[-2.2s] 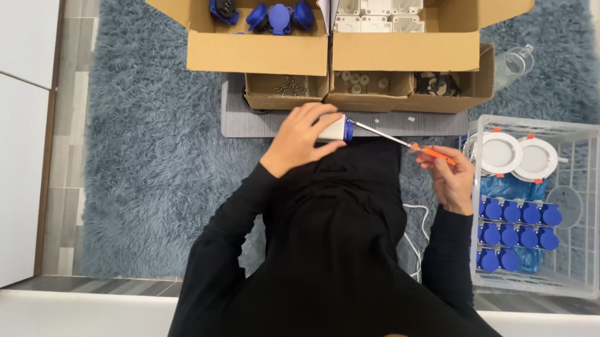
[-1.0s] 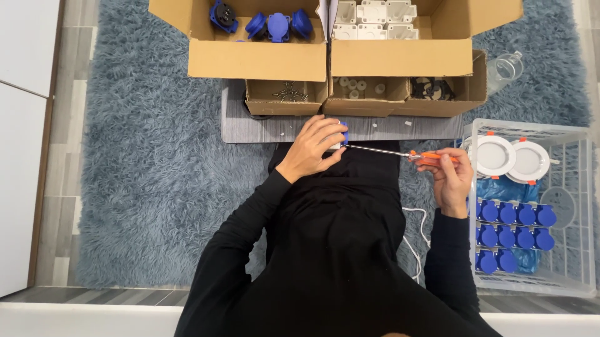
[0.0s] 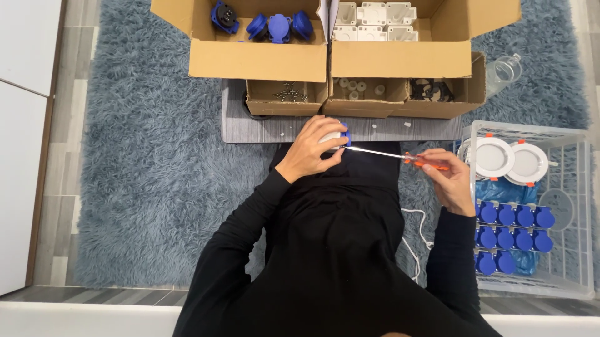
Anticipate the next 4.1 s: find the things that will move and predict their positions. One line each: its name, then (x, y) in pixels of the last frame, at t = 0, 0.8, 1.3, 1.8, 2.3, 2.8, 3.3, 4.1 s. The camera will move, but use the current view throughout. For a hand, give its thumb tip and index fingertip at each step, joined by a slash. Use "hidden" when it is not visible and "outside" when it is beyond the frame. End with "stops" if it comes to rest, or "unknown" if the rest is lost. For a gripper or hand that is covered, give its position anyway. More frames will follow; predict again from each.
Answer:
orange-handled screwdriver: (410, 159) (408, 160) (406, 162) (412, 162) (416, 162) (375, 178) (356, 184) (347, 190)
left hand: (345, 147)/(349, 140) (339, 148)/(347, 141) (338, 149)/(347, 141) (341, 147)/(345, 143) (346, 144)/(351, 143) (296, 106)/(296, 106) (339, 151)/(340, 136) (336, 157)/(351, 136)
right hand: (426, 165)/(427, 157) (427, 155)/(421, 151) (425, 157)/(417, 152) (423, 166)/(425, 158) (431, 165)/(433, 157) (388, 179)/(388, 171) (366, 192)/(364, 176) (357, 198)/(354, 186)

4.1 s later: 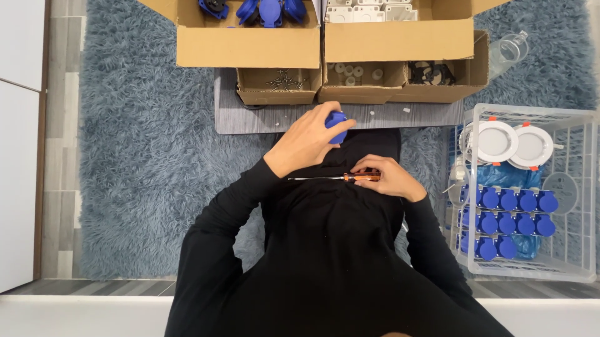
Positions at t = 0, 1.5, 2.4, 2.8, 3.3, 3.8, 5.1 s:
orange-handled screwdriver: (348, 177) (349, 178) (349, 178) (349, 181) (382, 180) (383, 172) (372, 175)
blue lidded socket with black back: (336, 126) (340, 140) (326, 142) (318, 135) (304, 139) (304, 145) (297, 146)
left hand: (336, 144)/(350, 121) (353, 158)/(344, 142) (337, 156)/(325, 136) (310, 139)/(316, 123) (292, 133)/(310, 129) (316, 139)/(317, 135) (312, 136)/(310, 144)
right hand: (358, 185)/(355, 172) (433, 102)/(424, 103) (385, 153)/(384, 147) (352, 186)/(352, 178) (382, 189)/(380, 177) (385, 179)/(389, 170) (371, 182)/(374, 169)

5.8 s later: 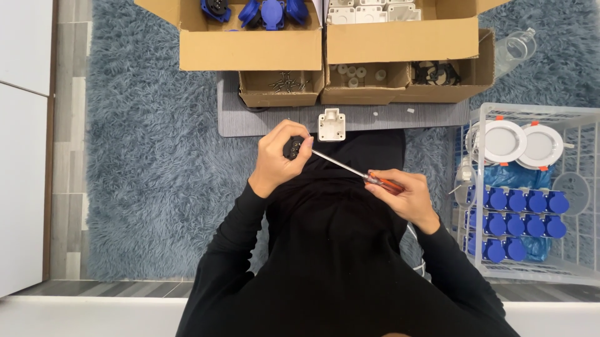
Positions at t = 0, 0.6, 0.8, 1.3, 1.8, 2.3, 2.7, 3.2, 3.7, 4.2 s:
orange-handled screwdriver: (369, 179) (373, 177) (369, 181) (370, 180) (366, 181) (361, 183) (358, 185) (366, 185) (358, 190) (356, 189)
right hand: (369, 187)/(372, 175) (375, 182)/(378, 173) (373, 186)/(368, 181) (371, 189)/(372, 177) (366, 190)/(367, 178) (360, 190)/(363, 178) (358, 194)/(360, 182) (364, 193)/(369, 180) (356, 195)/(355, 188) (355, 197)/(354, 189)

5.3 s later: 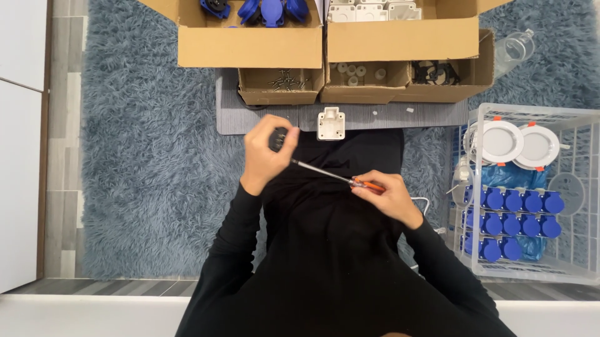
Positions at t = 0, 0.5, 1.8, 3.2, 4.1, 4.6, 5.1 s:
blue lidded socket with black back: (280, 139) (305, 157) (337, 174) (343, 162) stops
left hand: (296, 126)/(291, 132) (325, 170)/(320, 142) (323, 155)/(337, 183) (349, 175)/(346, 143) (348, 179)/(345, 147) (345, 176)/(345, 144) (344, 176)/(348, 151)
right hand: (354, 190)/(355, 180) (346, 173)/(348, 165) (372, 161)/(348, 170) (343, 170)/(350, 144) (347, 172)/(352, 146) (346, 173)/(349, 164) (344, 175)/(353, 146)

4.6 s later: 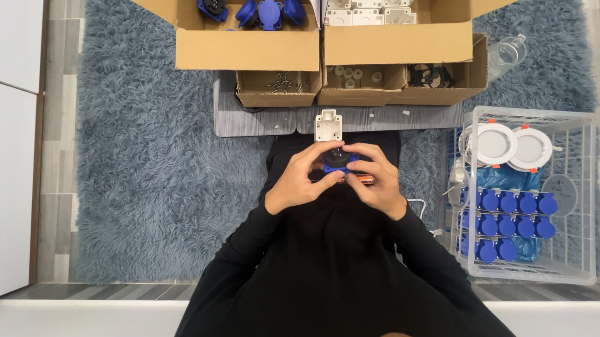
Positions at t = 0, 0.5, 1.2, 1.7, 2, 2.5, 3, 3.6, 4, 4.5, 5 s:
blue lidded socket with black back: (338, 160) (340, 162) (338, 160) (339, 162) (340, 159) (325, 158) (317, 157) (298, 147) (251, 18) hidden hidden
left hand: (342, 174)/(342, 142) (341, 174)/(345, 149) (337, 168)/(342, 143) (342, 176)/(341, 145) (336, 165)/(342, 140) (320, 162)/(316, 145) (329, 172)/(324, 140) (296, 150)/(296, 132) (264, 25)/(258, 16) (278, 60)/(270, 46) (338, 142)/(322, 108)
right hand: (343, 171)/(346, 163) (341, 174)/(350, 144) (342, 173)/(346, 153) (345, 171)/(350, 146) (344, 171)/(349, 150) (344, 170)/(351, 147) (335, 171)/(334, 162) (332, 169)/(329, 164) (328, 174)/(326, 165) (335, 166)/(333, 162) (373, 133)/(377, 127)

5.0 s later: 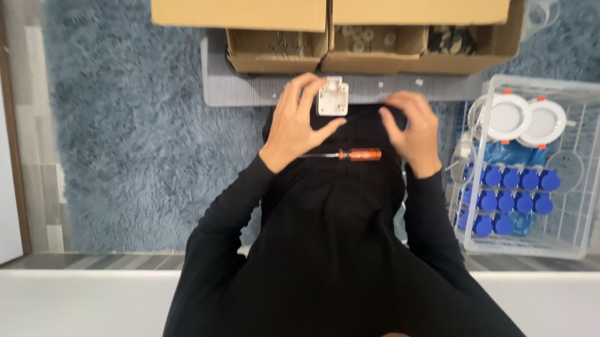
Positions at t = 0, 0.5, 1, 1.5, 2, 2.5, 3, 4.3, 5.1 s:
tiny white plastic plug: (381, 84) (379, 80) (376, 87) (373, 93) (371, 93) (363, 97) (354, 85) hidden hidden
left hand: (343, 120)/(326, 81) (350, 111)/(325, 69) (352, 111)/(329, 68) (352, 116)/(329, 77) (355, 114)/(344, 80) (353, 114)/(341, 84) (351, 114)/(334, 79) stops
right hand: (381, 110)/(386, 103) (367, 106)/(378, 83) (365, 101)/(364, 93) (375, 96)/(373, 92) (374, 94)/(372, 90) (366, 96)/(363, 94) (358, 93)/(356, 88) (345, 82)/(339, 82) (345, 83)/(339, 83)

